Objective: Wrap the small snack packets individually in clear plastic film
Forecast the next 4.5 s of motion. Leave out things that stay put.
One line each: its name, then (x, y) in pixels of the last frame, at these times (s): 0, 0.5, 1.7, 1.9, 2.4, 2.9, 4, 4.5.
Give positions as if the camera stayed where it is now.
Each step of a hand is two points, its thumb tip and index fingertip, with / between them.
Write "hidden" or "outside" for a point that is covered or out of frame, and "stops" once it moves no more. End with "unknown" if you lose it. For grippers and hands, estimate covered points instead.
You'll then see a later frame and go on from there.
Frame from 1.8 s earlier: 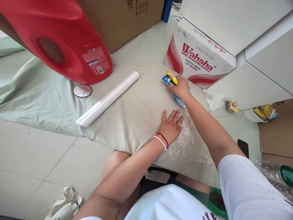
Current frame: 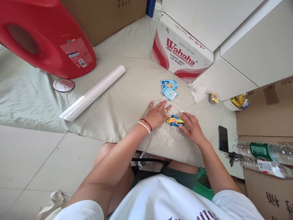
clear plastic film sheet: (174, 130) (174, 130) (180, 120) (181, 119) (171, 113) (170, 112) (174, 113) (179, 117)
left hand: (167, 115)/(171, 107) (167, 116)/(173, 117) (158, 131)/(166, 125) (168, 126)/(166, 125) (158, 113)/(156, 116) (158, 107)/(155, 110) (173, 119)/(175, 121) (173, 105)/(165, 105)
right hand: (181, 126)/(180, 115) (186, 143)/(181, 139) (189, 142)/(189, 131) (194, 134)/(190, 131) (185, 119)/(183, 119) (177, 117)/(175, 114) (179, 122)/(173, 115) (177, 126)/(169, 118)

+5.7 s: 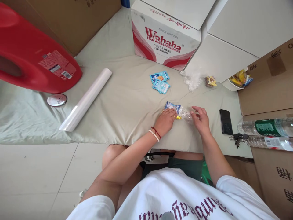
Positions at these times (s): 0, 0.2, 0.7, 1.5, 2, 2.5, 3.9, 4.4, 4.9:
blue and yellow snack packets: (173, 109) (173, 109) (167, 106) (171, 110) (209, 100) (215, 85) stops
clear plastic film sheet: (182, 112) (181, 113) (167, 106) (171, 110) (208, 100) (215, 85) hidden hidden hidden
clear plastic film sheet: hidden hidden hidden hidden hidden hidden (179, 111) (182, 112) (176, 106)
left hand: (174, 117)/(178, 116) (174, 117)/(178, 116) (170, 118)/(176, 117) (171, 106)/(167, 99) (172, 112)/(168, 107) (169, 110)/(168, 108) (170, 108)/(162, 105) (169, 99)/(164, 102) (162, 98)/(160, 101)
right hand: (189, 113)/(188, 110) (186, 117)/(187, 116) (171, 103)/(167, 104) (178, 103)/(174, 102) (212, 97)/(212, 94) (223, 76)/(221, 79) (196, 105)/(196, 107) (203, 110)/(201, 111) (201, 111)/(193, 113)

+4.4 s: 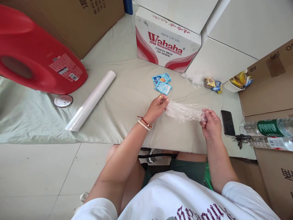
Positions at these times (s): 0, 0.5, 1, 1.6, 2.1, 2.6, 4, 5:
clear plastic film sheet: (185, 112) (178, 106) (175, 109) (176, 112) (181, 113) (181, 117) (181, 106) (175, 110)
left hand: (172, 99)/(167, 102) (164, 98)/(163, 102) (169, 101)/(164, 102) (173, 113)/(169, 104) (172, 107)/(170, 111) (161, 106)/(161, 103) (165, 110)/(167, 101) (172, 123)/(166, 114)
right hand: (205, 110)/(204, 111) (203, 110)/(195, 112) (181, 110)/(182, 110) (182, 111)/(182, 111) (195, 117)/(197, 118) (208, 114)/(207, 115) (200, 119)/(199, 115) (178, 104)/(178, 98)

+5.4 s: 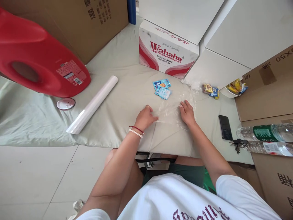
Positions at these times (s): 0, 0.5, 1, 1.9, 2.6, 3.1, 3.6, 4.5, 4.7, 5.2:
light blue snack packets: (163, 92) (163, 92) (163, 92) (173, 85) (184, 87) (179, 88) (165, 85) (182, 116) (178, 115) (176, 114)
clear plastic film sheet: (174, 113) (180, 109) (181, 114) (181, 118) stops
left hand: (157, 118)/(153, 113) (171, 114)/(174, 113) (172, 120)/(168, 108) (172, 122)/(171, 111) (172, 122)/(170, 111) (172, 122)/(170, 111) (172, 122)/(170, 111) (172, 123)/(169, 111) (172, 123)/(169, 111) (171, 121)/(169, 110)
right hand: (181, 106)/(181, 103) (168, 119)/(164, 112) (187, 131)/(183, 126) (173, 85)/(174, 82) (184, 87)/(185, 87) (179, 89)/(182, 85) (167, 89)/(166, 86) (183, 115)/(177, 112) (180, 115)/(173, 110) (180, 112)/(176, 106)

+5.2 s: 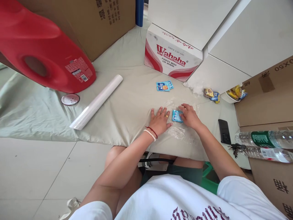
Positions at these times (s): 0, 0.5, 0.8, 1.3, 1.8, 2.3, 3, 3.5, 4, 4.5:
light blue snack packets: (177, 116) (179, 116) (179, 116) (179, 116) (180, 114) (177, 114) (177, 113) (175, 112) (167, 113) (174, 111)
clear plastic film sheet: (181, 123) (181, 123) (181, 115) (180, 111) (179, 110) (173, 112) (184, 113) (182, 115) (167, 113) (175, 109)
left hand: (171, 122)/(170, 112) (159, 120)/(171, 118) (155, 124)/(168, 117) (163, 106)/(160, 104) (170, 118)/(176, 115) (160, 103)/(161, 103) (174, 114)/(175, 113) (175, 119)/(177, 119) (161, 109)/(166, 110) (162, 108)/(166, 108)
right hand: (181, 114)/(177, 108) (184, 141)/(182, 135) (196, 126)/(192, 125) (196, 108)/(194, 107) (180, 105)/(179, 102) (178, 122)/(171, 119) (176, 123)/(173, 116) (187, 114)/(188, 113) (166, 109)/(163, 109) (175, 116)/(168, 110)

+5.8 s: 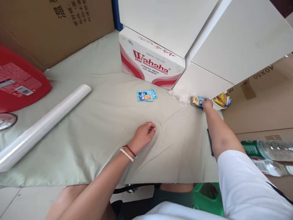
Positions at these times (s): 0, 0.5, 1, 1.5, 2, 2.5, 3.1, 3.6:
crumpled clear plastic film: (183, 98) (183, 99) (163, 127) (154, 135) (151, 126) (151, 124) (158, 136) (164, 133)
left hand: (155, 128)/(156, 130) (154, 129)/(156, 129) (157, 122)/(156, 128) (156, 136)/(157, 127) (151, 128)/(150, 120) (152, 129)/(153, 119) (146, 127)/(148, 124) (151, 130)/(150, 125)

